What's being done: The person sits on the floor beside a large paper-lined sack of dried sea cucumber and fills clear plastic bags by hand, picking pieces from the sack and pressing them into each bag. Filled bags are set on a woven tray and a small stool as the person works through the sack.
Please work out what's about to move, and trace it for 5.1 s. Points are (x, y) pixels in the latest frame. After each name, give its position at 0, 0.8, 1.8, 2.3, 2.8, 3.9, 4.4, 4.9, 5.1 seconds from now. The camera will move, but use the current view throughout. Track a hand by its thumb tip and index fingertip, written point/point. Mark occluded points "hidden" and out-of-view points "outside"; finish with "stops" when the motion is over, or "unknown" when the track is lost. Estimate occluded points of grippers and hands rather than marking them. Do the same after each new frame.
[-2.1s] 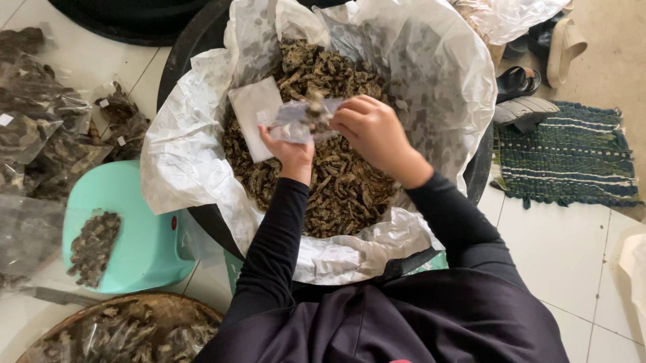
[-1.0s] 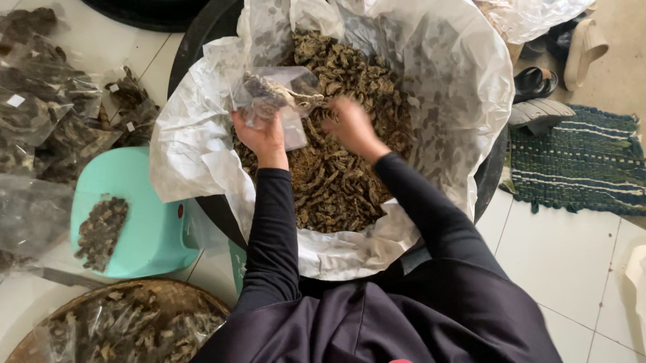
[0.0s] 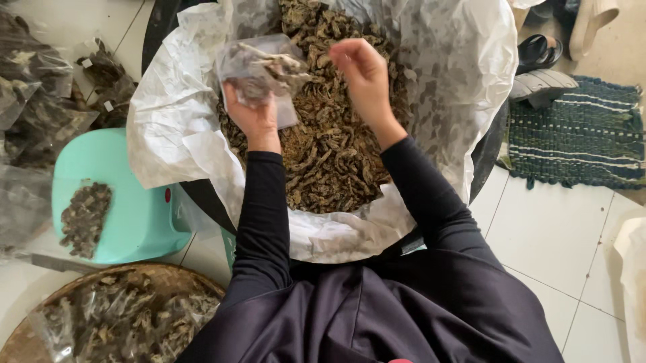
clear plastic bag: (258, 69) (289, 74) (299, 86) (68, 285) outside hidden hidden hidden hidden
clear plastic bag: hidden hidden hidden hidden hidden (262, 79) (303, 76) (307, 86) (303, 62)
left hand: (222, 74)/(228, 67) (256, 77)/(269, 67) (252, 84)/(277, 70) (51, 332)/(35, 321) outside (276, 103)/(267, 107) (319, 81)/(308, 91) (336, 101)/(317, 96) (330, 101)/(318, 68)
right hand: (333, 66)/(319, 60) (316, 70)/(324, 69) (327, 104)/(321, 98) (244, 202)/(225, 211) (349, 137)/(342, 134) (356, 114)/(353, 105) (341, 124)/(331, 104) (348, 119)/(341, 94) (341, 111)/(337, 101)

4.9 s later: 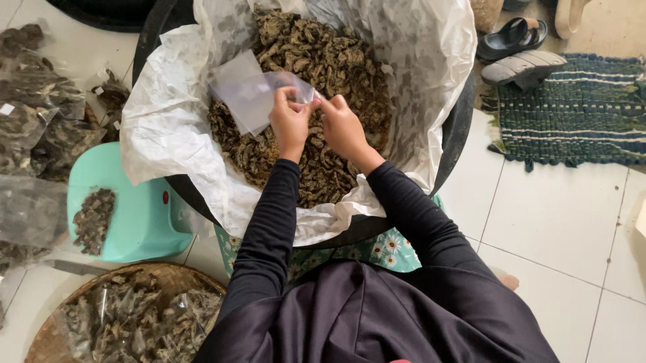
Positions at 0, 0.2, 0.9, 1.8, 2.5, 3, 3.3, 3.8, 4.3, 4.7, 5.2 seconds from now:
clear plastic bag: (285, 89) (279, 68) (307, 77) (277, 106) (275, 102) (274, 100) (275, 99) (266, 95) (259, 104) (263, 104) (273, 98)
handful of dried sea cucumber: hidden hidden hidden hidden (312, 58) (285, 57) (271, 88) (263, 110) (263, 106) (270, 105) (267, 113)
left hand: (314, 100)/(297, 98) (311, 102)/(294, 72) (309, 100)/(293, 76) (232, 106)/(242, 102) (230, 107)/(248, 94) (237, 108)/(257, 97) (233, 107)/(253, 84) (226, 110)/(243, 92) (217, 110)/(241, 82) (218, 112)/(235, 86) (231, 116)/(249, 95)
right hand: (325, 115)/(315, 92) (318, 109)/(313, 100) (306, 111)/(312, 74) (325, 198)/(301, 171) (334, 61)/(322, 39) (293, 77)/(288, 64) (270, 87)/(258, 67) (289, 129)/(286, 128) (283, 206)/(259, 196) (322, 204)/(318, 206) (347, 114)/(347, 108)

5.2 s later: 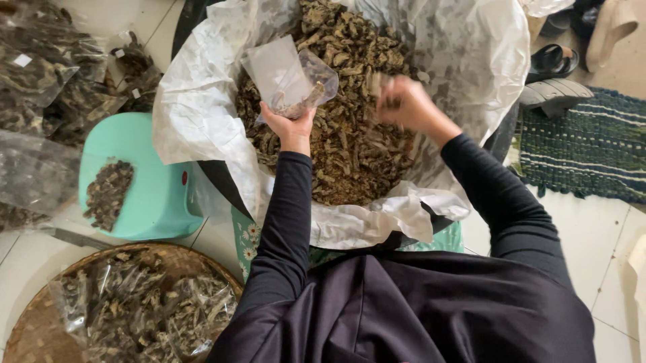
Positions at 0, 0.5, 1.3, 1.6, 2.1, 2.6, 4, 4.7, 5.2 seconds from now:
clear plastic bag: (303, 89) (308, 88) (302, 91) (301, 90) (302, 90) (302, 92) (307, 93) (309, 92) (318, 90)
handful of dried sea cucumber: (382, 91) (324, 66) (303, 96) (298, 97) (298, 99) (299, 100) (305, 100) stops
handful of dried sea cucumber: hidden hidden hidden hidden hidden hidden hidden (339, 123) (401, 54)
left hand: (258, 101)/(278, 82) (270, 99)/(295, 80) (259, 97)/(275, 78) (258, 100)/(274, 81) (256, 101)/(274, 82) (257, 101)/(274, 83) (263, 95)/(280, 81) (266, 97)/(282, 85) (271, 98)/(292, 83)
right hand: (380, 117)/(381, 111) (324, 81)/(325, 80) (344, 163)/(350, 133) (364, 123)/(366, 123) (360, 132)/(349, 113) (356, 108)/(364, 114) (356, 110)/(367, 83) (331, 142)/(336, 122) (389, 48)/(417, 44)

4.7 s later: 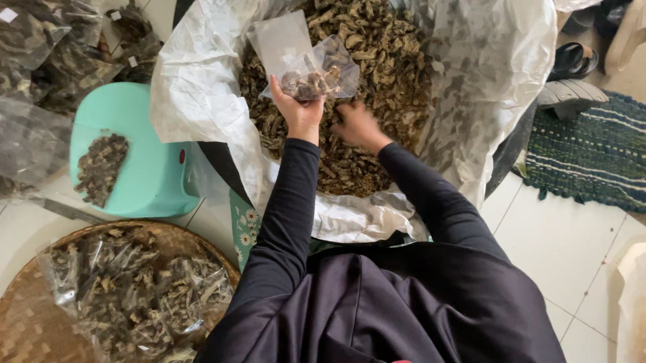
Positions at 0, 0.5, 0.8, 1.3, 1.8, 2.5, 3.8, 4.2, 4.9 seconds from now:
clear plastic bag: (318, 74) (327, 72) (324, 83) (318, 71) (318, 71) (321, 59) (50, 314) (58, 297) hidden
handful of dried sea cucumber: (345, 109) (421, 41) (337, 84) hidden hidden hidden hidden hidden hidden
left hand: (271, 76)/(289, 63) (277, 77)/(299, 63) (282, 72)/(306, 62) (270, 62)/(288, 41) (281, 62)/(294, 54) (292, 54)/(308, 41) (68, 292)/(32, 321) (112, 249)/(95, 258) (308, 80)/(308, 72)
right hand: (335, 129)/(342, 108) (409, 34)/(440, 31) (334, 104)/(346, 99) (355, 107)/(365, 81) (355, 88)/(345, 76) (345, 88)/(345, 74) (324, 115)/(314, 110) (391, 116)/(385, 108) (369, 109)/(368, 100)

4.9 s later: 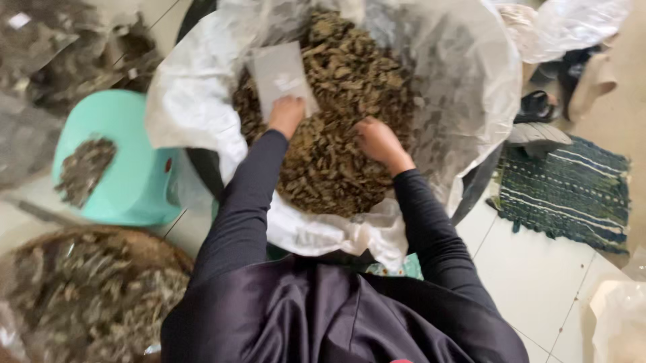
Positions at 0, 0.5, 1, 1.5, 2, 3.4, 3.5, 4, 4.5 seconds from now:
clear plastic bag: (282, 81) (294, 108) (318, 92) (324, 92) (326, 74) (300, 97) (307, 105) (307, 98) (315, 96)
handful of dried sea cucumber: hidden hidden hidden hidden hidden hidden hidden (371, 128) (359, 94)
left hand: (299, 105)/(300, 97) (305, 86)/(298, 93) (311, 81)/(302, 97) (342, 103)/(323, 94) (339, 106)/(347, 79) (257, 70)/(256, 62) (269, 74)/(277, 77) (266, 91)/(274, 92) (272, 91)/(294, 90)
right hand: (355, 135)/(354, 126) (346, 124)/(347, 115) (330, 131)/(319, 121) (347, 125)/(348, 103) (367, 113)/(361, 97) (362, 203)/(330, 185) (359, 201)/(332, 177) (374, 136)/(366, 117) (364, 101)/(344, 82)

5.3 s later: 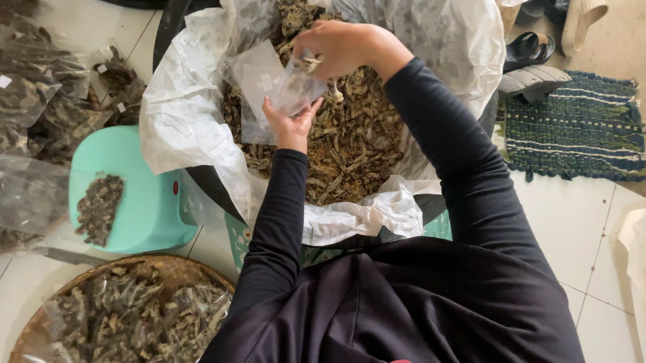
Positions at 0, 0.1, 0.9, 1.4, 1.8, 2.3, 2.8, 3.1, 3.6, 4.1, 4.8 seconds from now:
clear plastic bag: (298, 87) (297, 88) (284, 84) (265, 92) (267, 95) (274, 93) (279, 92) (288, 87) (308, 86) (301, 84) (299, 84)
handful of dried sea cucumber: (313, 66) (315, 81) (309, 75) hidden hidden hidden hidden hidden hidden hidden hidden
handful of dried sea cucumber: hidden hidden hidden hidden hidden hidden (333, 155) (367, 109) (356, 36) (337, 46) (328, 64)
left hand: (264, 97)/(286, 85) (263, 97)/(284, 89) (242, 97)/(260, 79) (214, 98)/(232, 78) (223, 98)/(243, 77) (230, 94)/(249, 81) (236, 95)/(256, 82) (244, 92)/(258, 83) (265, 92)/(290, 85) (264, 98)/(287, 80) (254, 91)/(282, 73)
right hand: (319, 77)/(294, 52) (311, 61)/(293, 51) (340, 65)/(330, 54) (313, 202)/(288, 195) (358, 184)/(340, 181) (342, 123)/(369, 121) (331, 176)/(332, 141) (362, 129)/(361, 100) (349, 56)/(352, 4) (344, 64)/(330, 20) (325, 78)/(315, 48)

